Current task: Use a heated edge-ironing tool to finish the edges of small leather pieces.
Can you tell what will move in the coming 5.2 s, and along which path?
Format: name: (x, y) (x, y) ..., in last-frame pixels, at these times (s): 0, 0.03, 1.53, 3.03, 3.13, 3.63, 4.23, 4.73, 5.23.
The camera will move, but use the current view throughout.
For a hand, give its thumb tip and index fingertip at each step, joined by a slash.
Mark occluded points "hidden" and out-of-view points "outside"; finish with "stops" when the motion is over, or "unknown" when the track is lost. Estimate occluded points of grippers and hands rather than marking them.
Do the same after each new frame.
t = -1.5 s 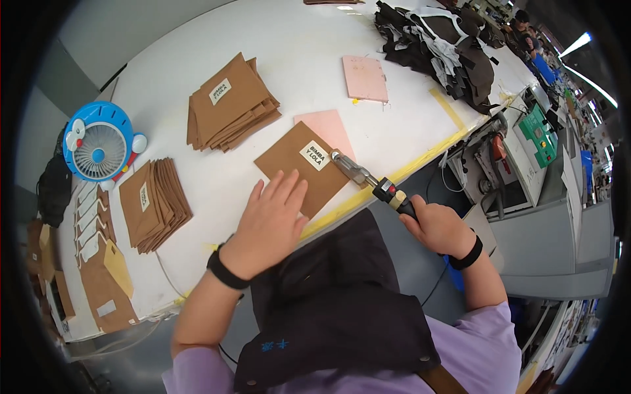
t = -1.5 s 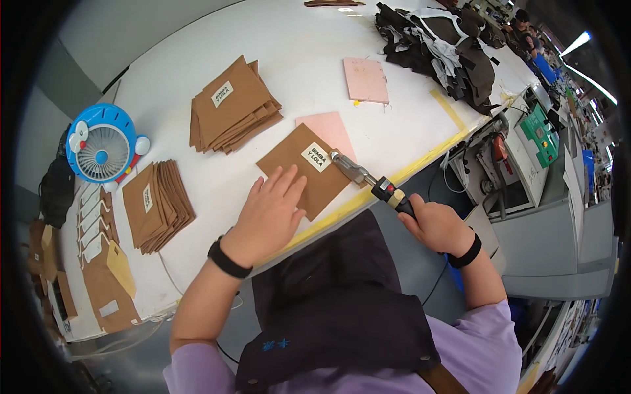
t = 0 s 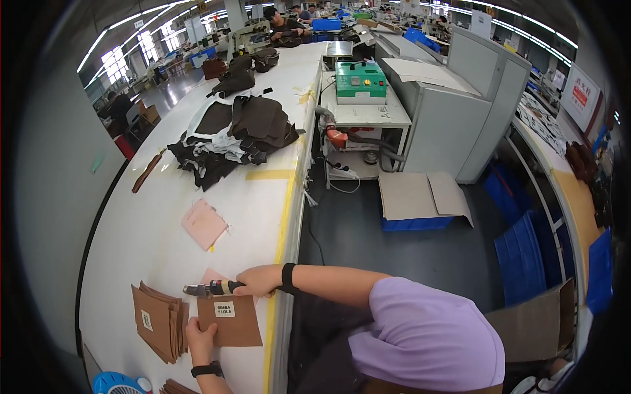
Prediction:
heated edge-ironing tool: (217, 288) (217, 288) (218, 277) (266, 294) (261, 294) (262, 291) (257, 272) (256, 286) (237, 285)
brown labeled leather piece: (229, 321) (228, 322) outside stops
brown labeled leather piece: (153, 321) (153, 321) (154, 323) (224, 329) (223, 327) (223, 326) (222, 318) stops
left hand: (214, 327)/(206, 323) (213, 328)/(209, 326) (171, 333)/(166, 332) (248, 327)/(243, 323) (250, 326)/(243, 323) (250, 326)/(243, 320) (232, 329)/(233, 327) (232, 326)/(234, 323) (232, 330)/(234, 316)
right hand: (236, 293)/(249, 291) (236, 292)/(249, 292) (241, 285)/(250, 286) (298, 300)/(296, 287) (294, 300)/(292, 286) (295, 298)/(299, 283) (284, 285)/(291, 275) (286, 292)/(289, 277) (261, 289)/(269, 275)

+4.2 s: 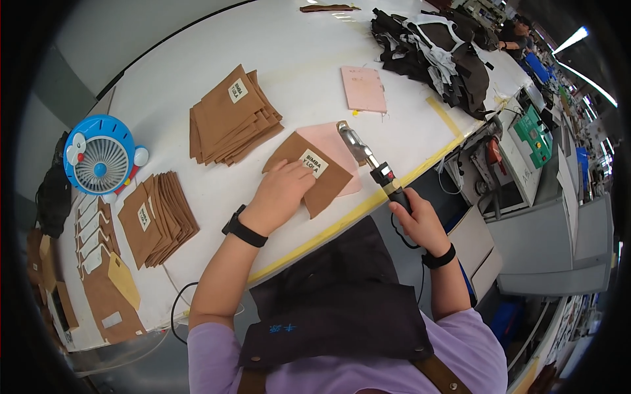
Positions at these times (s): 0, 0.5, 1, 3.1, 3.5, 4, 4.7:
heated edge-ironing tool: (379, 171) (364, 180) (351, 162) (364, 176) (340, 149) (378, 190) (379, 189)
left hand: (302, 189)/(305, 188) (304, 187)/(309, 186) (298, 189)/(315, 180) stops
right hand: (391, 205)/(398, 204) (382, 211)/(396, 204) (368, 187)/(385, 184) (380, 203)/(398, 200) (357, 177)/(375, 175) (394, 220)/(412, 215) (392, 219)/(409, 214)

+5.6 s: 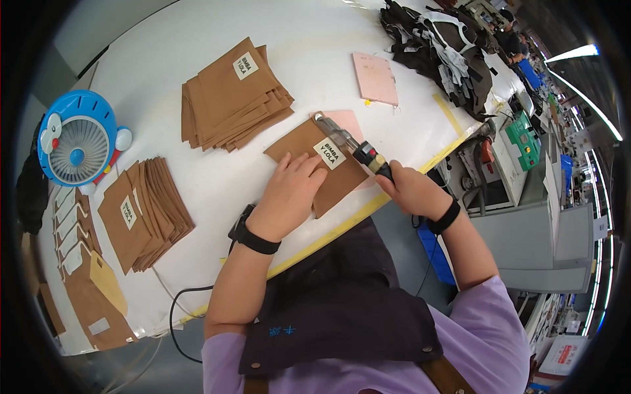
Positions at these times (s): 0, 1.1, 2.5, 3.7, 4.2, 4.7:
heated edge-ironing tool: (361, 151) (392, 201) (353, 136) (352, 134) (360, 132) (352, 135)
brown labeled leather piece: (315, 165) (310, 166) (322, 164) (314, 161) (242, 184) (126, 214)
left hand: (307, 185)/(321, 171) (284, 178)/(303, 162) (284, 165)/(278, 140) (272, 151)/(262, 143) (200, 181)/(196, 177) (95, 203)/(93, 200)
right hand: (378, 180)/(395, 179) (406, 229)/(421, 224) (367, 164)/(382, 170) (367, 159)/(374, 174) (373, 159)/(376, 173) (366, 162)/(373, 174)

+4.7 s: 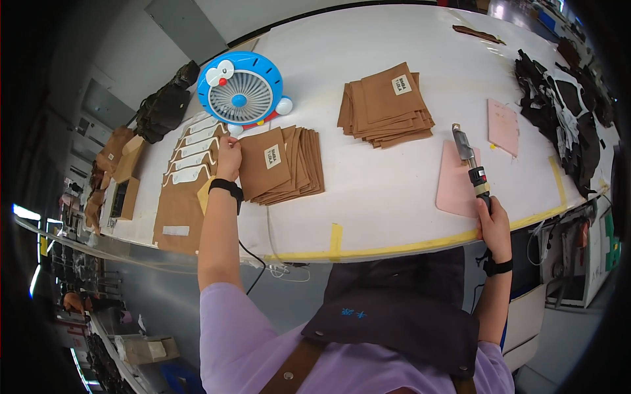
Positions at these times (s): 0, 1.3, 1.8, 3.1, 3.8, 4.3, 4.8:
brown labeled leather piece: (262, 163) (265, 156) (270, 149) (277, 152) (270, 158) stops
left hand: (239, 141)/(237, 139) (281, 171)/(272, 167) (281, 169)/(277, 168) (297, 171)/(285, 170) (281, 141)/(273, 144) (342, 130)/(331, 129) (388, 123)/(388, 119)

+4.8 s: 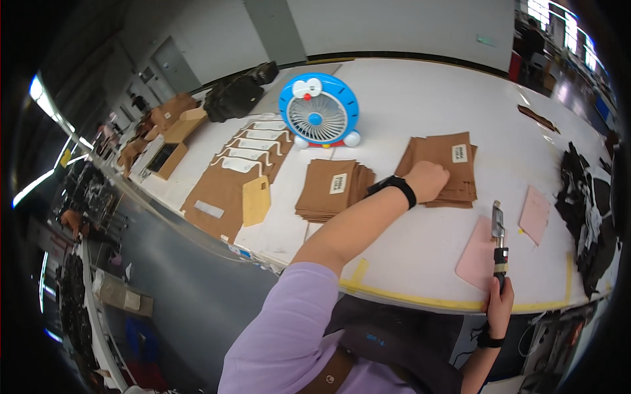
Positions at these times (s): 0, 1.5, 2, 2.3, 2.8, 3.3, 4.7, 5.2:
heated edge-ironing tool: (500, 250) (487, 283) (489, 265) (493, 254) (492, 242) (484, 238) (486, 268) (486, 263)
brown labeled leather piece: (442, 158) (458, 244) (453, 240) (467, 247) (464, 243) (455, 241) stops
left hand: (437, 183)/(439, 179) (446, 268)/(454, 263) (446, 267)/(453, 262) (459, 276)/(465, 267) (456, 295)/(465, 265) (441, 301)/(456, 269) stops
right hand: (496, 278)/(493, 286) (481, 312)/(491, 310) (484, 298)/(492, 297) (493, 281)/(496, 287) (493, 268)/(498, 273) (482, 264)/(489, 274) (480, 297)/(490, 304) (481, 292)/(491, 300)

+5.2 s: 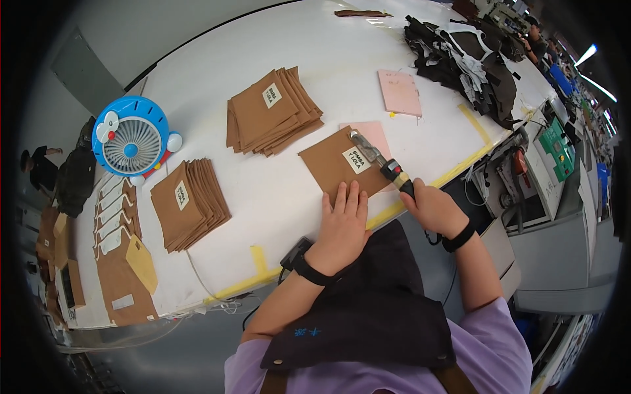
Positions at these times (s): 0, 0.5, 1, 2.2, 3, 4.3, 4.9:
heated edge-ironing tool: (387, 167) (387, 157) (368, 145) (379, 156) (410, 201) (405, 186) (390, 160)
right hand: (403, 196)/(418, 196) (404, 183)/(416, 189) (384, 172)/(400, 178) (394, 183)/(410, 191) (424, 231)/(439, 230) (415, 217)/(430, 213) (406, 191)/(421, 189)

